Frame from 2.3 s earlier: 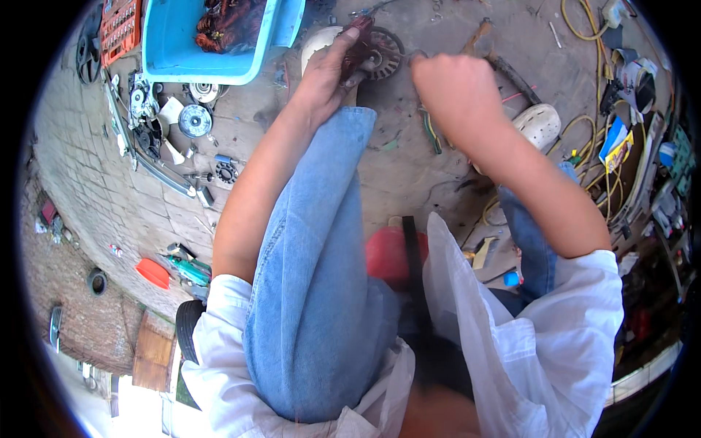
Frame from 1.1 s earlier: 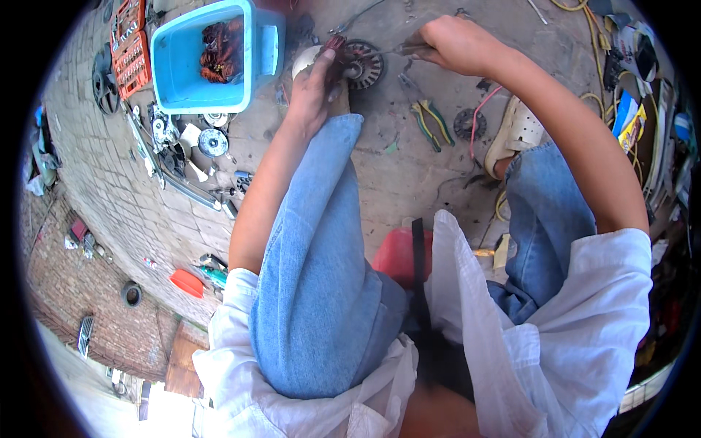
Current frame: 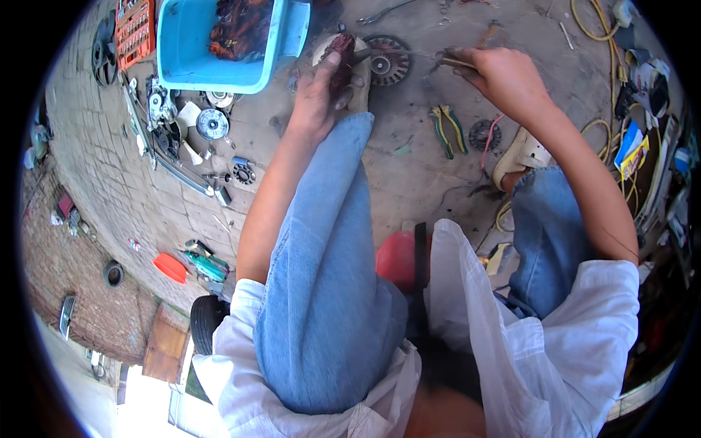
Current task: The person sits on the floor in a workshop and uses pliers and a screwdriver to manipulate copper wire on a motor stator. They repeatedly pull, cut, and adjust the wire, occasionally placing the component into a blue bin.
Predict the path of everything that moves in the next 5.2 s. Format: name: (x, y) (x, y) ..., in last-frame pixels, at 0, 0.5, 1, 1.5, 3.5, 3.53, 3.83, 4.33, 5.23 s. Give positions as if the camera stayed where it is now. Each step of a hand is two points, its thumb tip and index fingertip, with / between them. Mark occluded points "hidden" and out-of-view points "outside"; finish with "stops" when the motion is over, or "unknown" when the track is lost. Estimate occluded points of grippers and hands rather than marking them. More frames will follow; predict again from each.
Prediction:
copper wire bundle: (341, 57) (333, 67) (337, 72) (340, 76) (294, 90) (284, 96) (192, 340) outside outside
round slotted motor stator: (386, 60) (386, 60) (386, 60) (386, 60) (382, 89) (392, 101) (369, 301) (375, 422) outside
metal screwdriver: (456, 62) (460, 71) (465, 79) (469, 88) stops
left hand: (335, 55)/(348, 53) (331, 67)/(346, 66) (329, 73)/(349, 72) (334, 79)/(351, 75) (291, 95)/(311, 77) (277, 104)/(299, 85) (202, 369)/(229, 319) outside outside
right hand: (466, 74)/(461, 58) (390, 58)/(394, 45) (379, 58)/(391, 51) (375, 33)/(383, 24) outside/(586, 4) unknown

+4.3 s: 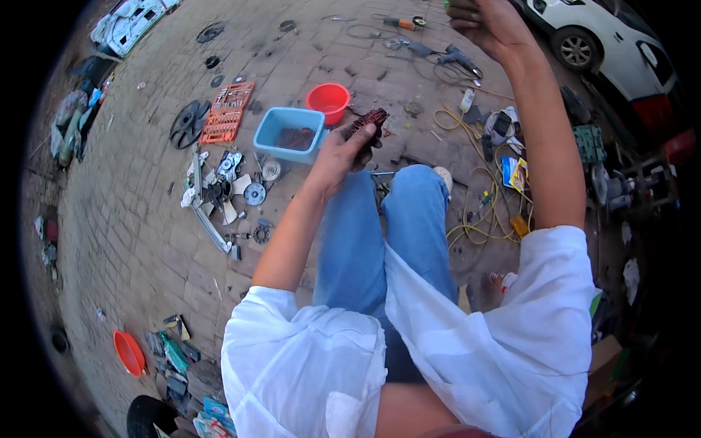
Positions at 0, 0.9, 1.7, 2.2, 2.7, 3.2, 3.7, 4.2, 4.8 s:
copper wire bundle: (369, 123) (430, 170) (426, 167) (427, 168) (438, 189) (379, 131) (376, 156) (372, 129) (363, 87)
round slotted motor stator: (362, 163) (399, 260) (390, 249) (391, 246) (398, 240) (403, 235) (407, 232) (399, 228) (397, 212)
left hand: (375, 129)/(378, 132) (440, 147)/(448, 166) (422, 145)/(429, 173) (436, 175)/(432, 187) (430, 184)/(407, 188) (391, 133)/(373, 124) (381, 176)/(367, 141) (369, 131)/(361, 125) (367, 101)/(351, 76)
right hand: outside (469, 126)/(448, 131) (436, 135)/(426, 128) (426, 140)/(413, 131) (419, 167)/(388, 150) (392, 185)/(387, 176) (413, 181)/(408, 167) (388, 171)/(376, 171) (410, 115)/(404, 112)

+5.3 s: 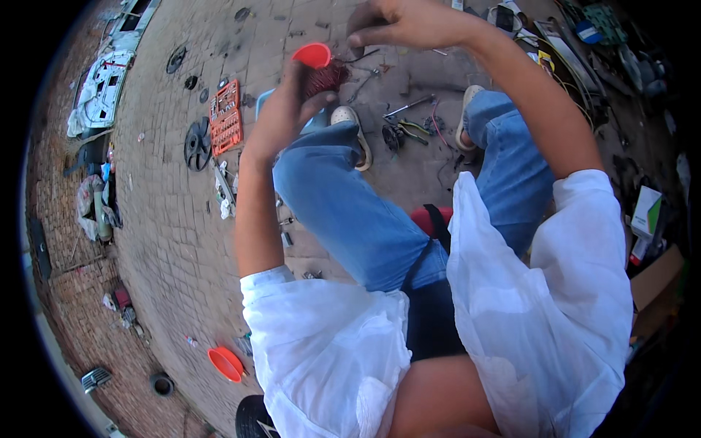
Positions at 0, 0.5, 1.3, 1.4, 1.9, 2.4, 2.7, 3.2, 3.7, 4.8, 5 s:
copper wire bundle: (324, 78) (331, 46) (333, 45) (330, 50) (326, 46) (332, 42) (329, 39) (327, 36) (328, 31) (338, 19) (343, 18)
left hand: (337, 97)/(319, 64) (318, 31)/(335, 38) (316, 15)/(329, 21) (313, 20)/(324, 28) (302, 22)/(316, 29) (313, 18)/(324, 29) (313, 19)/(325, 27) (311, 20)/(325, 28) (308, 15)/(317, 25) (347, 23)/(343, 19) (354, 16)/(339, 24)
right hand: (355, 43)/(350, 40) (464, 69)/(469, 68) (481, 107)/(499, 118) (477, 108)/(495, 119) (484, 108)/(493, 120) (484, 109)/(492, 120) (485, 109)/(493, 120) (491, 113)/(498, 123) (490, 112)/(497, 120) (494, 101)/(498, 104) (496, 100)/(500, 103)

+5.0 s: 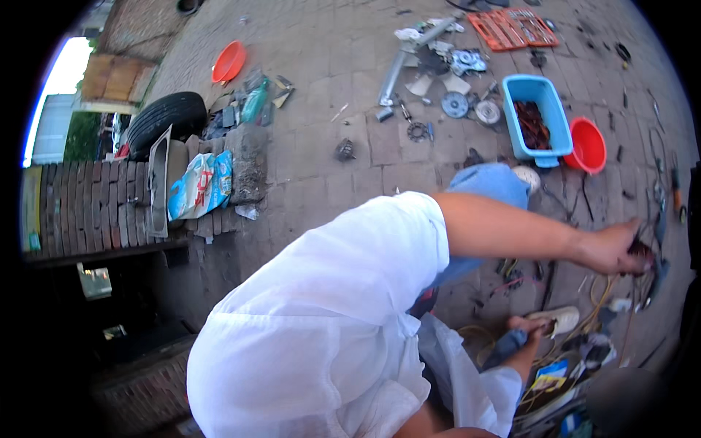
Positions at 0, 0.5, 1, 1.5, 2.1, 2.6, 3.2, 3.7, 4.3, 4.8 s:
copper wire bundle: (640, 253) (643, 245) (648, 246) (651, 256) (625, 270) (575, 292) (610, 271) (560, 276) (564, 316) (617, 295)
round slotted motor stator: hidden hidden hidden hidden hidden hidden (468, 253) (493, 317) (522, 266) (544, 263)
left hand: (638, 272)/(634, 240) (645, 267)/(635, 234) (646, 272)/(640, 232) (638, 287)/(644, 255) (615, 288)/(626, 249) (557, 303)/(575, 287) (617, 284)/(609, 259) (550, 284)/(570, 267) (567, 318)/(581, 305) (616, 297)/(606, 291)
right hand: (535, 336)/(532, 337) (544, 338)/(541, 339) (549, 339)/(547, 338) (575, 317)/(577, 315) (577, 307)/(573, 300) (583, 311)/(583, 313) (526, 290)/(528, 282) (545, 343)/(542, 332) (563, 306)/(570, 291) (561, 282)/(560, 272)

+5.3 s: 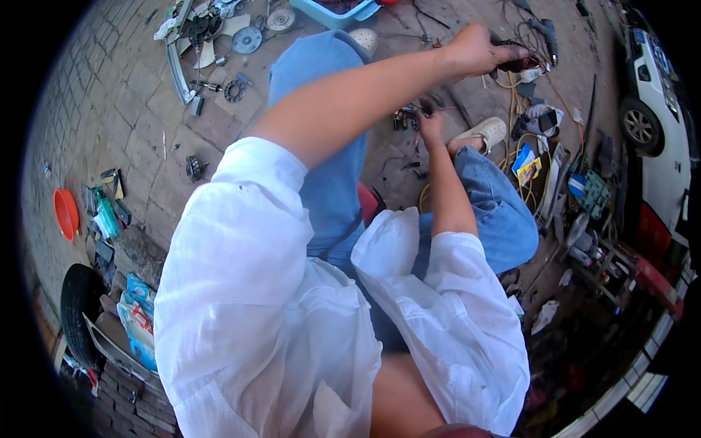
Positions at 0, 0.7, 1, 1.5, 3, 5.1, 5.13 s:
copper wire bundle: (515, 59) (489, 34) hidden hidden hidden outside outside
round slotted motor stator: (406, 117) (392, 107) (394, 108) (400, 147) (385, 79) (431, 52) (431, 52)
left hand: (526, 58)/(497, 63) (505, 12)/(498, 29) outside outside unknown
right hand: (413, 108)/(422, 102) (389, 106)/(406, 110) (393, 117)/(408, 102) (406, 161)/(419, 139) (386, 69)/(386, 68) (568, 81)/(574, 75) (566, 77)/(574, 70)

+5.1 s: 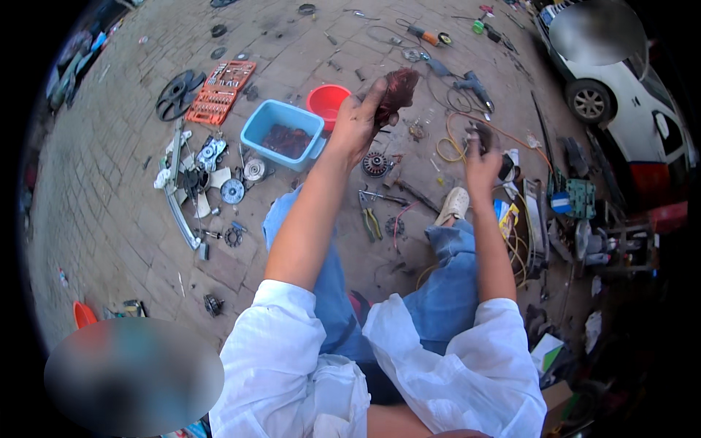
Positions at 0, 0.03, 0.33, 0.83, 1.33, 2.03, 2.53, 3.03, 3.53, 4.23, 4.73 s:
copper wire bundle: (396, 94) (400, 97) (416, 119) (412, 139) (421, 178) (418, 143) (432, 179) (412, 140) (428, 192) (419, 153) (438, 159)
left hand: (379, 80)/(399, 89) (383, 84)/(401, 93) (400, 102)/(418, 117) (417, 145)/(405, 132) (417, 192)/(422, 167) (416, 156)/(409, 131) (425, 191)/(428, 164) (412, 151)/(404, 129) (423, 200)/(433, 173) (414, 166)/(404, 143) (430, 173)/(425, 138)
right hand: (474, 135)/(479, 124) (468, 134)/(474, 122) (429, 142)/(428, 135) (434, 166)/(435, 161) (436, 176)/(440, 166) (426, 172)/(426, 164) (447, 164)/(445, 155) (421, 172)/(422, 167) (438, 166)/(434, 157) (437, 171)/(438, 167) (435, 150)/(428, 147)

